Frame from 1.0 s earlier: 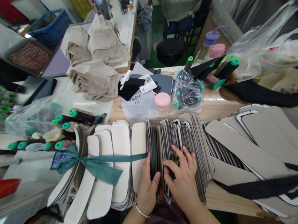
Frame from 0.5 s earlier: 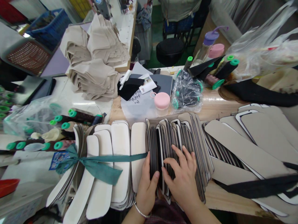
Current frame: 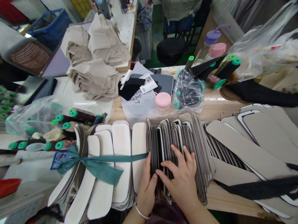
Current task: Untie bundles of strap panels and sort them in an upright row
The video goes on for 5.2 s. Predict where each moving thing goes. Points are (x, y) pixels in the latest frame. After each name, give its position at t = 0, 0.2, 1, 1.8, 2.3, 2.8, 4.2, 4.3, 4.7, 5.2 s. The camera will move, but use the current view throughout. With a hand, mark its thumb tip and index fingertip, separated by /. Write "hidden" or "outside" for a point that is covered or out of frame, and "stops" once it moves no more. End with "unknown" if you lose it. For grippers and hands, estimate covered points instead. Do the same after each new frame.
row of grey strap panels: (179, 156) (179, 156) (179, 156) (179, 156) (179, 156) (179, 157) (201, 170) (202, 171) (198, 171) (199, 171)
beige strap panel: (236, 174) (236, 174) (236, 174) (236, 174) (236, 174) (236, 174) (293, 203) (292, 202) (291, 202) outside
left hand: (154, 172)/(149, 157) (153, 173)/(149, 157) (153, 175)/(150, 157) (152, 175)/(150, 157) (152, 174)/(150, 157) (152, 171)/(151, 157) (251, 193)/(239, 176) (246, 194)/(238, 179) (239, 186)/(238, 181) (234, 184)/(244, 169)
right hand: (160, 169)/(163, 165) (162, 169)/(163, 166) (162, 168)/(162, 167) (162, 169)/(160, 166) (162, 169)/(161, 167) (159, 169)/(161, 167) (296, 202)/(289, 190) (296, 200)/(292, 191) (280, 193)/(272, 184) (285, 145)/(278, 154)

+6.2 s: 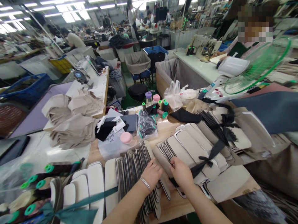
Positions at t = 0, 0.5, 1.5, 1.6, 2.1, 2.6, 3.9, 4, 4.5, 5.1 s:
beige strap panel: (164, 164) (163, 174) (167, 190) (167, 190) (167, 190) (167, 190) hidden hidden hidden hidden
beige strap panel: (183, 154) (183, 154) (192, 147) (192, 147) (195, 147) (165, 174) (165, 194) (165, 194) (165, 194) hidden
beige strap panel: hidden hidden (205, 141) (205, 141) (205, 141) (205, 141) (199, 138) (199, 137) (169, 181) (165, 197)
left hand: (159, 172)/(161, 172) (159, 171)/(162, 168) (162, 176)/(163, 177) (162, 176)/(163, 177) (161, 176)/(162, 178) (158, 176)/(162, 167) (163, 181)/(163, 178) (162, 181)/(164, 178) (159, 179)/(161, 167) (164, 183)/(165, 182)
right hand: (172, 168)/(172, 166) (169, 172)/(169, 178) (195, 150)/(198, 146) (195, 148)/(198, 147) (203, 147)/(203, 146) (167, 176)/(167, 178) (197, 145)/(205, 138) (198, 144)/(206, 137) (169, 177)/(167, 178) (180, 167)/(185, 157)

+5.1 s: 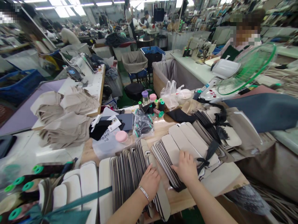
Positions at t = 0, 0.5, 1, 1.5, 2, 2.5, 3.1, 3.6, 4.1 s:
row of grey strap panels: (136, 177) (136, 178) (135, 179) (134, 179) (134, 179) (135, 179) (131, 184) (134, 181) (135, 188)
left hand: (160, 181)/(160, 179) (159, 181)/(161, 179) (158, 181)/(161, 178) (156, 181)/(160, 163) (159, 176)/(165, 159) (157, 180)/(162, 170) (118, 191)/(111, 183) (128, 181)/(119, 172) (113, 193)/(120, 188)
right hand: (175, 164)/(180, 154) (173, 165)/(178, 155) (166, 159)/(168, 151) (166, 156)/(168, 153) (174, 153)/(173, 152) (168, 167)/(165, 162) (149, 178)/(151, 168) (140, 173)/(144, 162) (150, 174)/(152, 171)

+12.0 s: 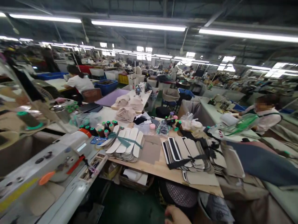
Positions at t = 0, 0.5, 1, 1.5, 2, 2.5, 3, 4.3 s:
stack of panels with black-and-white top: (173, 151) (173, 151) (172, 152) (171, 152) (162, 149) (168, 152) (161, 151) (160, 154)
right hand: (167, 219)/(165, 216) (185, 153)/(186, 149) (181, 142)/(179, 140) (188, 141)/(187, 138) (181, 138)/(180, 137) (181, 139)/(180, 137) (176, 140)/(175, 137) (173, 137)/(172, 136)

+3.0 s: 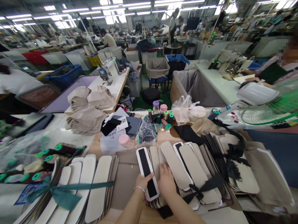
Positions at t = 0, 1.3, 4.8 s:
stack of panels with black-and-white top: (148, 174) (145, 181) (142, 191)
left hand: (154, 173)/(151, 171) (144, 188)/(138, 175) (140, 185)/(124, 174)
right hand: (162, 179)/(160, 165) (154, 175)/(154, 168) (147, 183)/(147, 176)

